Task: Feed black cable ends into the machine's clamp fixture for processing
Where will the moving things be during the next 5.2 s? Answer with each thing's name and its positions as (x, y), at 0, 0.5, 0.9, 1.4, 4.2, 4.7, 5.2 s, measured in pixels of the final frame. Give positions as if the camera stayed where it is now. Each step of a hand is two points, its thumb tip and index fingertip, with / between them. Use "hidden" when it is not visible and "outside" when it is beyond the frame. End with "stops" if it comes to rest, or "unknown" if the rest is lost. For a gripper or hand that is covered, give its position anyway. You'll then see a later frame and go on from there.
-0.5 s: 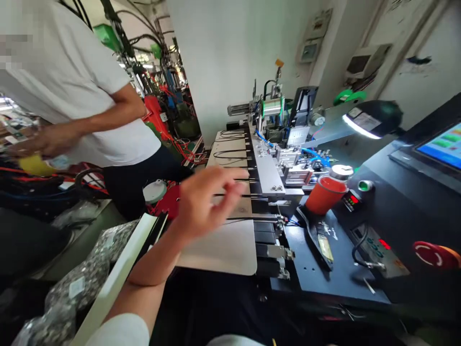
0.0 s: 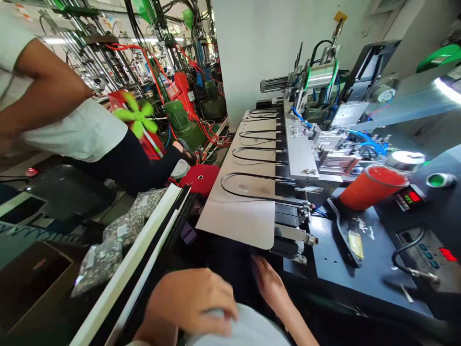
right hand: (262, 277)/(252, 264) (251, 262)/(252, 261) (264, 281)/(256, 274) outside unknown

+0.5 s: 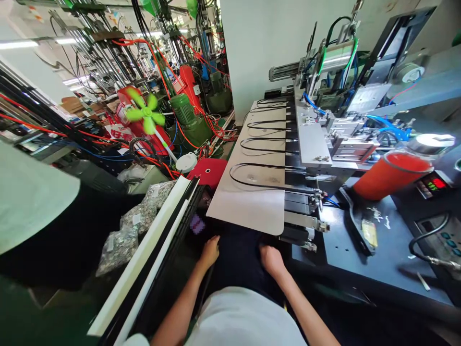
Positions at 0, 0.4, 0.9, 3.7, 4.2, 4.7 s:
right hand: (258, 250)/(259, 249) (271, 267)/(264, 261) outside unknown

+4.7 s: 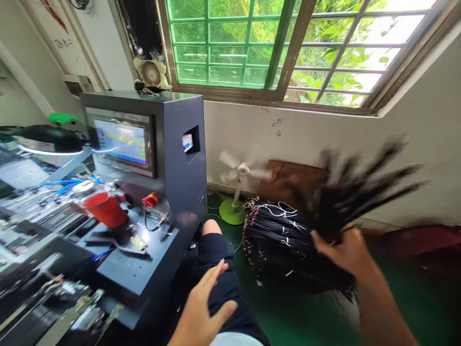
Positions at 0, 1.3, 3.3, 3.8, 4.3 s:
bundle of black cables: (335, 213) outside hidden hidden hidden
right hand: (312, 232)/(317, 228) (209, 313)/(222, 319) unknown

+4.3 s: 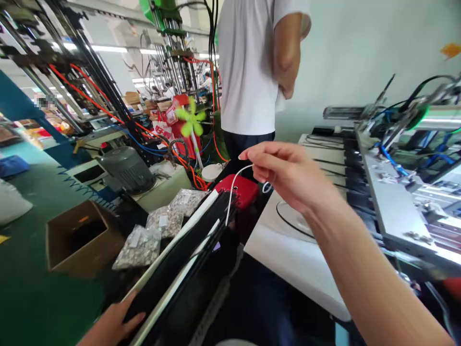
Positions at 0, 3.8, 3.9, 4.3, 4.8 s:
black cable: hidden (240, 196) (223, 201) (223, 189) (270, 204)
left hand: (140, 309)/(142, 298) (310, 186)/(301, 194) (316, 194)/(306, 203) (327, 222)/(315, 230) (428, 279)/(414, 287)

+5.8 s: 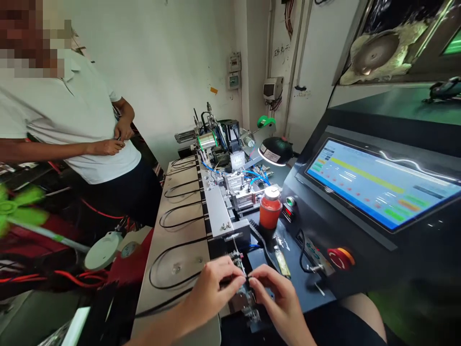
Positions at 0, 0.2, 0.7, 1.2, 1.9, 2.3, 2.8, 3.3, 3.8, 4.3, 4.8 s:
black cable: (137, 316) (136, 311) (134, 296) (137, 317) (137, 312) (133, 315) (137, 304) (138, 302) (140, 300) (141, 293) (143, 293)
left hand: (244, 275)/(245, 284) (240, 287)/(243, 294) (239, 282)/(238, 294) (241, 275)/(240, 288) (213, 255)/(214, 269) (210, 254)/(211, 268) (231, 253)/(233, 264) (232, 253)/(234, 263) (232, 254)/(234, 255) (230, 257)/(237, 254) (226, 257)/(228, 260)
right hand: (249, 278)/(248, 285) (248, 287)/(252, 300) (248, 282)/(249, 294) (249, 274)/(249, 288) (294, 274)/(289, 274) (298, 282)/(292, 281) (289, 278)/(285, 278) (257, 257)/(258, 269) (241, 247)/(246, 260) (246, 247)/(249, 261) (253, 255)/(246, 256)

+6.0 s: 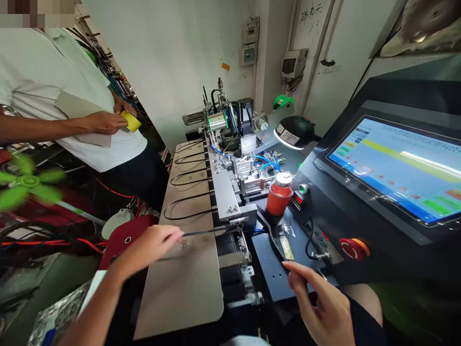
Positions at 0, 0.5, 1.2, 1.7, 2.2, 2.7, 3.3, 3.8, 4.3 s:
black cable: (148, 240) (155, 244) (168, 251) (169, 252) (162, 249) (162, 248) (158, 245) stops
right hand: (295, 274)/(284, 265) (288, 271)/(277, 264) (265, 258)/(261, 258) (259, 253)/(257, 261) (262, 245)/(259, 253) (261, 243)/(259, 250) (247, 230)/(250, 242) (254, 232)/(251, 240) (256, 241)/(248, 241)

